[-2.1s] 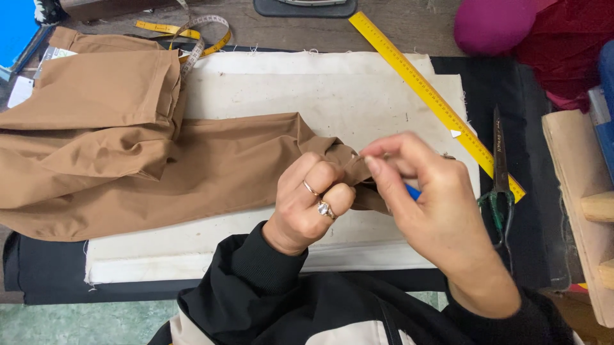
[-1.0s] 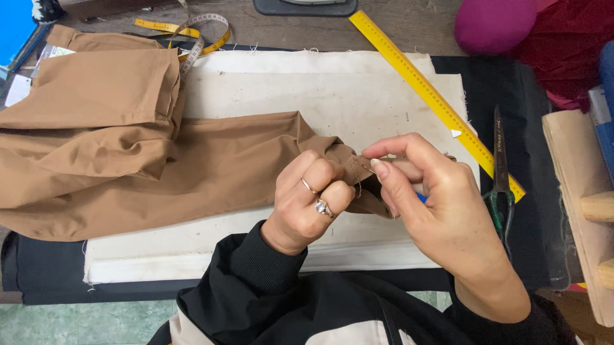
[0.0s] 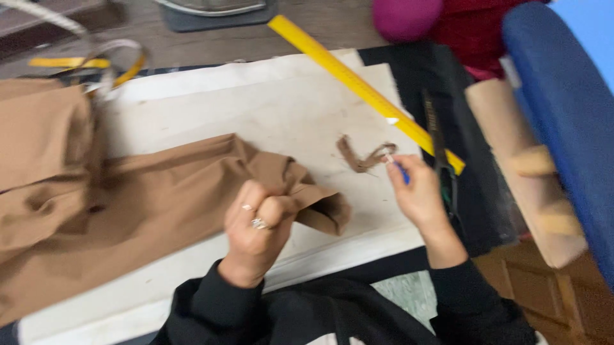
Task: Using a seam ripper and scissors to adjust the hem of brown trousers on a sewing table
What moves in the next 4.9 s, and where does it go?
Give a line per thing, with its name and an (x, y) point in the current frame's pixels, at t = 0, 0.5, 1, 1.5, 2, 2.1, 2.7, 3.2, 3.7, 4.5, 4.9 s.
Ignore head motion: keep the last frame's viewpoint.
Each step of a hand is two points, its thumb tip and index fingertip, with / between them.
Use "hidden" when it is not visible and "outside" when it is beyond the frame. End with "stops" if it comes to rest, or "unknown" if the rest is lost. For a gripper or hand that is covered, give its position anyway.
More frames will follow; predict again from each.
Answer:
brown trousers: (110, 201) (166, 178) (107, 200) (104, 199) (107, 201) (108, 202) (108, 203) (115, 198) (120, 196) (116, 198) (116, 201)
green-handled tailor's scissors: (440, 161) (440, 161) (437, 158) (441, 165) (437, 189) (437, 188) (439, 189) (463, 162) (442, 148) stops
left hand: (294, 189)/(290, 209) (296, 191)/(291, 210) (295, 194)/(292, 209) (298, 178)/(299, 199) (317, 179)/(312, 178) (315, 178)/(312, 175) (312, 179)/(316, 164) (313, 187)/(315, 174) (313, 192)/(310, 204) (310, 193)/(311, 207) (311, 187)/(310, 198)
right hand: (390, 163)/(387, 159) (419, 181)/(429, 164) (429, 187)/(446, 151) (432, 186)/(447, 167) (448, 216)/(457, 177) (447, 213)/(456, 174) (445, 216)/(462, 186) (446, 184)/(468, 170) (435, 168)/(450, 149) (357, 157)/(358, 166) (376, 148)/(387, 159)

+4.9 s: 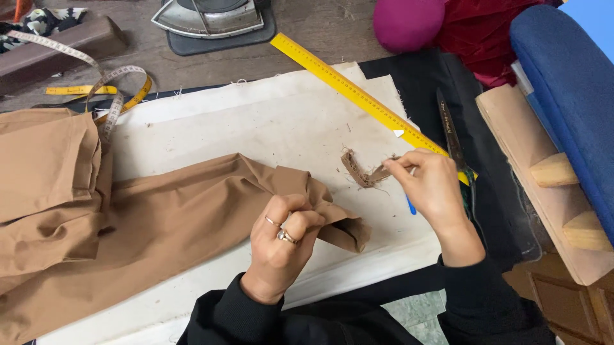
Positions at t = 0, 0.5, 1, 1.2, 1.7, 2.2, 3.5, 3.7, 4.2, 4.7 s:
brown trousers: (120, 228) (113, 236) (107, 241) (107, 241) (111, 242) (111, 241) (109, 243) stops
blue seam ripper: (411, 204) (411, 204) (411, 204) (405, 189) (390, 195) (396, 170) (338, 253) (345, 243) (363, 233) (372, 225)
left hand: (314, 207)/(313, 218) (323, 214)/(315, 219) (289, 203)/(300, 223) (294, 201)/(308, 207) (317, 216)/(326, 217) (310, 209)/(318, 206) (310, 209)/(318, 220) (307, 208)/(318, 220) (307, 208)/(317, 222) (295, 210)/(299, 221)
right hand: (384, 161)/(396, 172) (342, 210)/(328, 198) (391, 169)/(393, 163) (408, 193)/(420, 183) (373, 183)/(366, 169) (379, 158)/(390, 163) (339, 230)/(331, 220) (348, 215)/(347, 202) (357, 193)/(345, 185) (351, 200)/(357, 201)

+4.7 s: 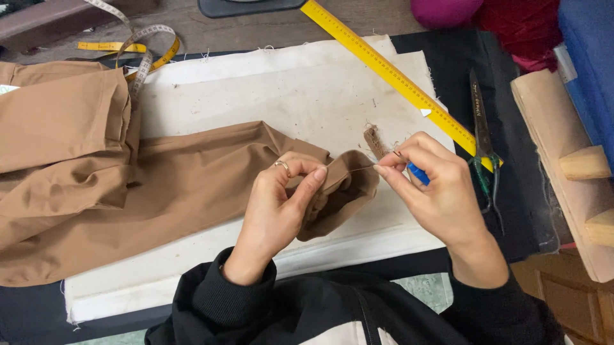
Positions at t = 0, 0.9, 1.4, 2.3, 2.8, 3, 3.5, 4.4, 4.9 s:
blue seam ripper: (415, 172) (419, 152) (439, 144) (465, 150) (438, 152) (467, 146) (399, 175) (388, 210) (386, 210)
left hand: (322, 171)/(324, 182) (321, 171)/(327, 170) (305, 159)/(316, 161) (311, 166)/(320, 171) (316, 170)/(322, 174) (316, 172)/(324, 176) (333, 188)/(323, 182) (301, 176)/(303, 207) (292, 180)/(300, 210)
right hand: (378, 167)/(384, 168) (397, 143)/(395, 138) (415, 139)/(412, 134) (428, 142)/(424, 132) (410, 144)/(408, 149) (440, 139)/(424, 140) (377, 177)/(362, 164) (356, 194)/(343, 163) (353, 195)/(340, 164)

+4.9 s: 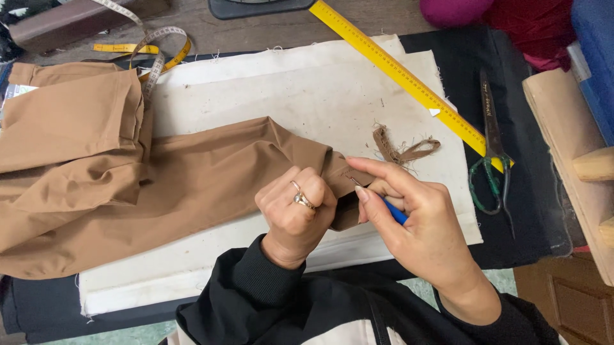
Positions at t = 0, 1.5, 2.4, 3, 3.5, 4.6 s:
blue seam ripper: (393, 210) (387, 209) (433, 159) (397, 206) (395, 202) (466, 106)
left hand: (300, 179)/(308, 209) (317, 176)/(315, 210) (310, 183)/(314, 213) (318, 179)/(316, 213) (326, 185)/(320, 213) (315, 184)/(312, 216)
right hand: (360, 195)/(348, 164) (359, 187)/(345, 163) (436, 150)/(409, 137) (363, 189)/(350, 168) (365, 190)/(350, 171) (474, 106)/(445, 113)

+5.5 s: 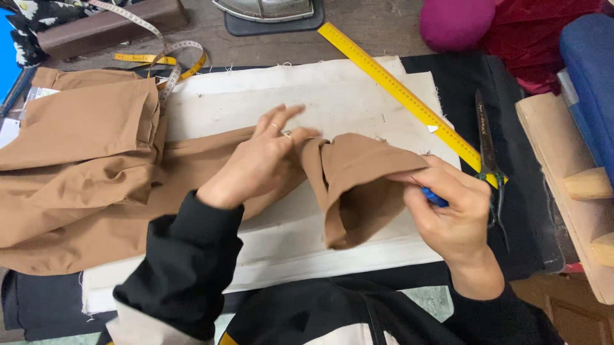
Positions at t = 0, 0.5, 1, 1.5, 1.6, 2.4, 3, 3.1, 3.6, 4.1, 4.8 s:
brown trousers: (168, 187) (160, 161) (177, 175) (172, 182) (172, 179) (155, 167) (171, 184) stops
blue seam ripper: (432, 196) (460, 173) (420, 138) (394, 200) (412, 155) (376, 210) (350, 189) (354, 189) (391, 188) (379, 218) (378, 216)
left hand: (274, 160)/(319, 135) (224, 92)/(202, 132) (295, 171)/(299, 153) (255, 101)/(257, 105) (262, 152)/(261, 139) (300, 138)/(276, 139) (282, 179)/(288, 183) (278, 184)/(284, 177) (306, 170)/(315, 183) (317, 178)/(313, 202) (315, 176)/(320, 187)
right hand: (412, 175)/(391, 176) (443, 169)/(429, 156) (397, 131)/(394, 151) (349, 215)/(378, 228) (375, 162)/(394, 189) (351, 188)/(334, 174) (340, 142)/(332, 186) (340, 155)/(327, 185) (355, 170)/(365, 211) (351, 205)/(339, 175) (350, 205)/(340, 178)

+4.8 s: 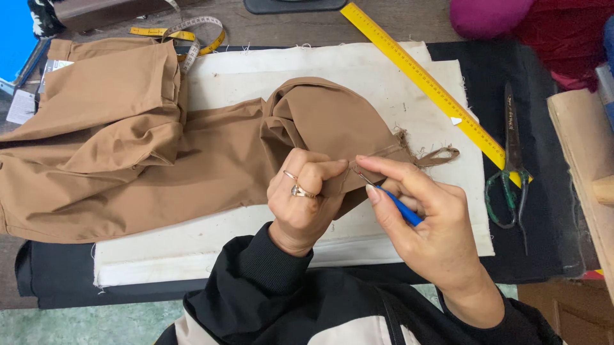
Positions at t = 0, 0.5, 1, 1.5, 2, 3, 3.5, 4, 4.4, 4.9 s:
blue seam ripper: (400, 206) (391, 203) (474, 167) (411, 208) (410, 210) (420, 209) (421, 208) (422, 206) (420, 206) (452, 207)
left hand: (336, 159)/(340, 171) (336, 157)/(338, 175) (334, 155)/(339, 175) (349, 161)/(343, 178) (346, 161)/(339, 184) (343, 163)/(340, 192) (365, 170)/(347, 194) (347, 166)/(339, 196) (364, 172)/(346, 192) (352, 168)/(346, 197)
right hand: (371, 193)/(362, 164) (364, 186)/(358, 160) (492, 141)/(457, 123) (379, 189)/(367, 165) (376, 190)/(365, 167) (385, 193)/(373, 166) (385, 180)/(377, 160) (386, 191)/(373, 167) (385, 192)/(373, 167) (417, 167)/(409, 149)

